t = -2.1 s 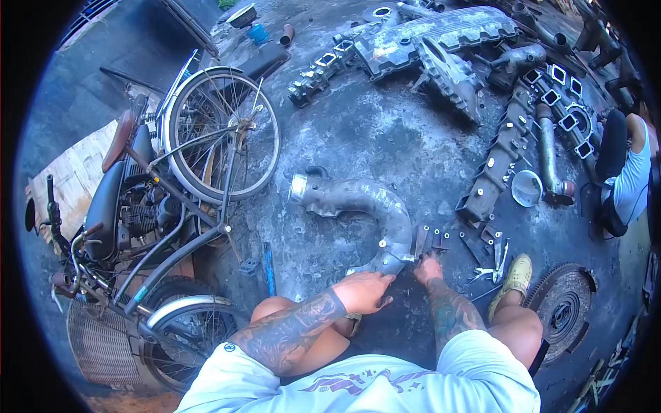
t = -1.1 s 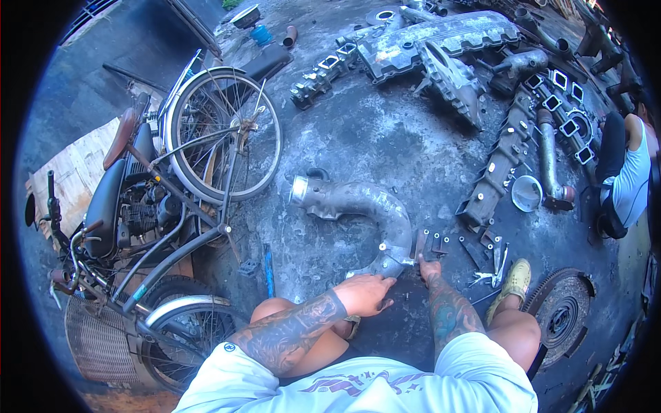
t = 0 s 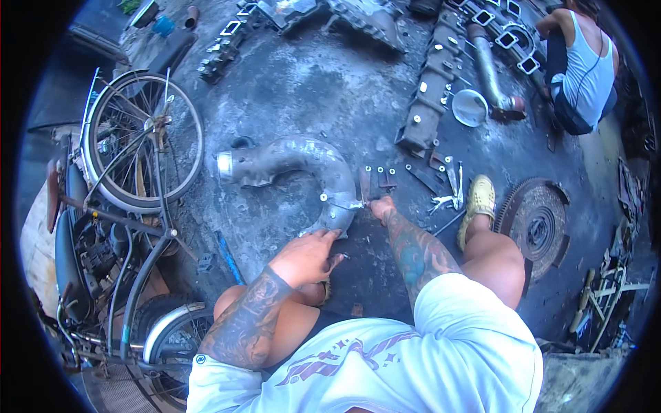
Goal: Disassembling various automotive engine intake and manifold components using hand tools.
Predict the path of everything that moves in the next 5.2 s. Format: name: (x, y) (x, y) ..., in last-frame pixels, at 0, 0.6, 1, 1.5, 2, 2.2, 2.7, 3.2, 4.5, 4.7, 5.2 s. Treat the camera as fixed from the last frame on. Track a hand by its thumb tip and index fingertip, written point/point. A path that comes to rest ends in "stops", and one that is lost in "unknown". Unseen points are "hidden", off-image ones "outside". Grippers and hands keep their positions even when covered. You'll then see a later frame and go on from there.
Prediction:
curved metal intake pipe: (308, 155) (308, 155) (308, 155) (308, 155) (308, 155) (308, 155) (308, 155) (308, 155) (308, 155) (302, 155) (282, 164)
right hand: (367, 205)/(377, 206) (372, 203)/(375, 205) (364, 195)/(367, 194) (369, 196)/(372, 198) (365, 198)/(368, 195) (371, 197)/(375, 195) (367, 197)/(370, 195) (365, 197)/(375, 197) (354, 198)/(362, 205) (349, 198)/(355, 209) (312, 235)/(334, 223)

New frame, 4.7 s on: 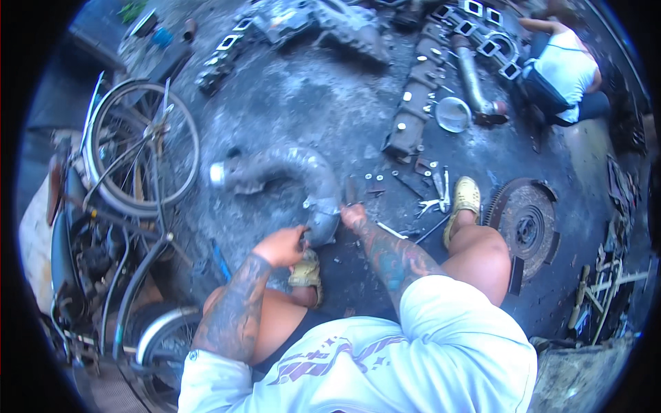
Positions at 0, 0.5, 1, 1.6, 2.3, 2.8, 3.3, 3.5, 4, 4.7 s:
curved metal intake pipe: (294, 165) (272, 179) (265, 207) (321, 197) (372, 179) (379, 166) (383, 177) (382, 178) (370, 190) (346, 197)
left hand: (308, 245)/(307, 228) (235, 203)/(246, 207) (216, 223)/(237, 205) (273, 200)/(304, 193) (347, 230)/(390, 228) (356, 252)/(397, 244) (350, 247)/(384, 240) (351, 242)/(387, 240) (342, 233)/(376, 238) (312, 220)/(349, 221)
right hand: (339, 204)/(345, 215) (303, 236)/(324, 225) (296, 259)/(309, 233) (372, 252)/(350, 257) (398, 274)/(374, 275) (408, 275)/(383, 271) (402, 278)/(378, 275) (399, 277)/(377, 274) (394, 278)/(376, 275) (385, 268)/(369, 272)

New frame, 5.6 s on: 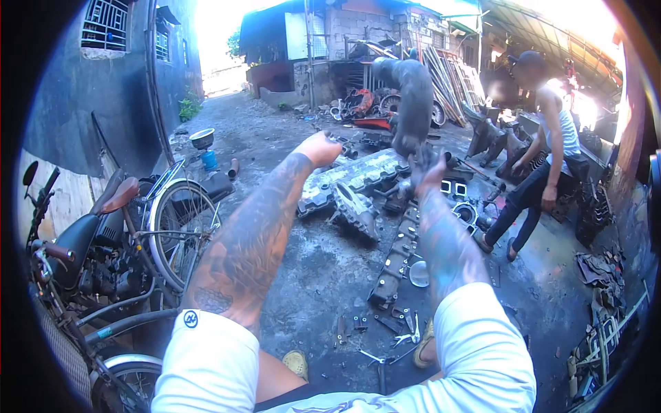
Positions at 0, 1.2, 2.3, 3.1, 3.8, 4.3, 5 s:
bicycle with wicker basket: (145, 305) (145, 305) (127, 303) (137, 328) outside hidden hidden
left hand: (338, 150)/(330, 137) (345, 320)/(351, 310) (47, 243)/(55, 240) (109, 248)/(103, 249) unknown
right hand: (439, 152)/(423, 148) (401, 346)/(407, 340) (374, 328)/(376, 318) (380, 324)/(382, 319) (362, 322)/(364, 324) (342, 331)/(345, 330) (354, 327)/(358, 323)

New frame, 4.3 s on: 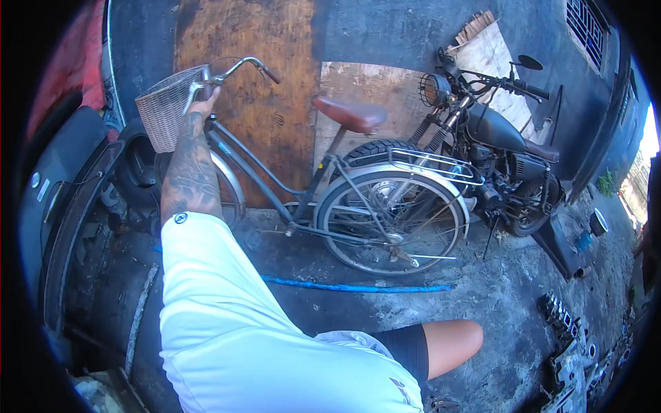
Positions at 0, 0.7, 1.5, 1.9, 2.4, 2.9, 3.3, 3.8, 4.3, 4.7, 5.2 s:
bicycle with wicker basket: (299, 191) (286, 176) (405, 208) stops
flat rusty metal bracket: hidden hidden (449, 404) (449, 404) (449, 404) (449, 404) (449, 404) (449, 404) (449, 404) outside outside
left hand: (225, 94)/(208, 104) (397, 267)/(397, 240) (472, 399)/(483, 391) outside outside (460, 412)/(463, 411) outside (484, 411)/outside outside/(478, 412) outside/(482, 409) outside
right hand: (457, 409)/(455, 411) outside outside outside outside outside outside outside (417, 412)/(414, 412) outside outside

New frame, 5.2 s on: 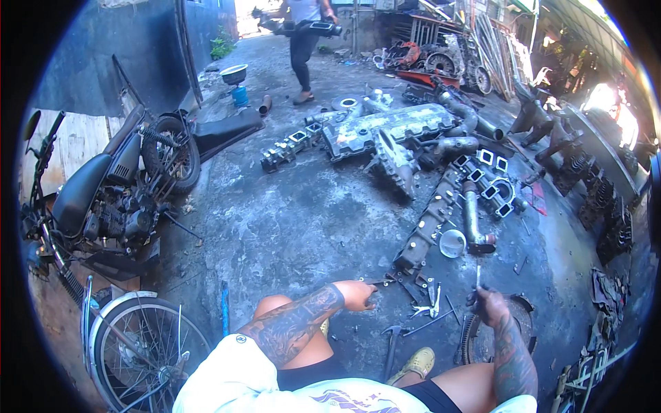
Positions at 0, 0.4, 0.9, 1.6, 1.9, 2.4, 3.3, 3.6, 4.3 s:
silver combination wrench: (478, 279) (465, 313) (447, 300) (445, 295) (444, 295) (439, 297) (417, 298) (415, 285) (422, 284)
aluminium intake manifold with throttle body: (302, 27) (302, 27) (302, 27) (302, 27) (302, 27) (302, 27) (302, 27) (302, 27) (322, 219)
left hand: (374, 306)/(373, 287) (376, 293)/(376, 269) (362, 313)/(357, 295) (364, 306)/(361, 288) (363, 312)/(360, 296) (349, 323)/(348, 307) (357, 324)/(355, 311) (352, 288)/(352, 285) (365, 230)/(361, 230)
right hand: (478, 289)/(474, 290) (469, 306)/(462, 308) (449, 297)/(445, 302) (443, 302)/(439, 305) (443, 304)/(438, 307) (438, 306)/(435, 310) (420, 310)/(417, 310) (421, 299)/(416, 301) (423, 296)/(423, 299)

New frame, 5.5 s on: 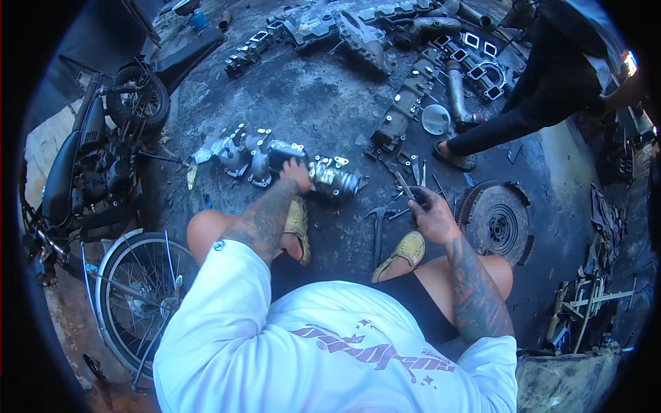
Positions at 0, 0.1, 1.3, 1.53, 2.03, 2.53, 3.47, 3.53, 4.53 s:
silver combination wrench: (405, 187) (405, 191) (343, 183) (344, 186) (344, 184) (355, 162) (363, 161) stops
aluminium intake manifold with throttle body: (277, 163) (277, 161) (278, 152) (280, 148) (283, 146) stops
claw hammer: (378, 232) (378, 232) (378, 232) (378, 232) (378, 232) (378, 232) (379, 230) (379, 230) (395, 232)
left hand: (316, 186)/(306, 165) (307, 177)/(297, 159) (303, 191)/(302, 182) (317, 186)/(315, 167) (328, 175)/(333, 158) (336, 152)/(337, 142) (340, 157)/(340, 144) stops
right hand: (412, 200)/(412, 190) (409, 205)/(409, 194) (352, 188)/(355, 187) (352, 191)/(355, 190) (354, 188)/(357, 188) (362, 166)/(366, 165) (374, 250)/(394, 243) (373, 249)/(391, 244) (393, 225)/(388, 228)

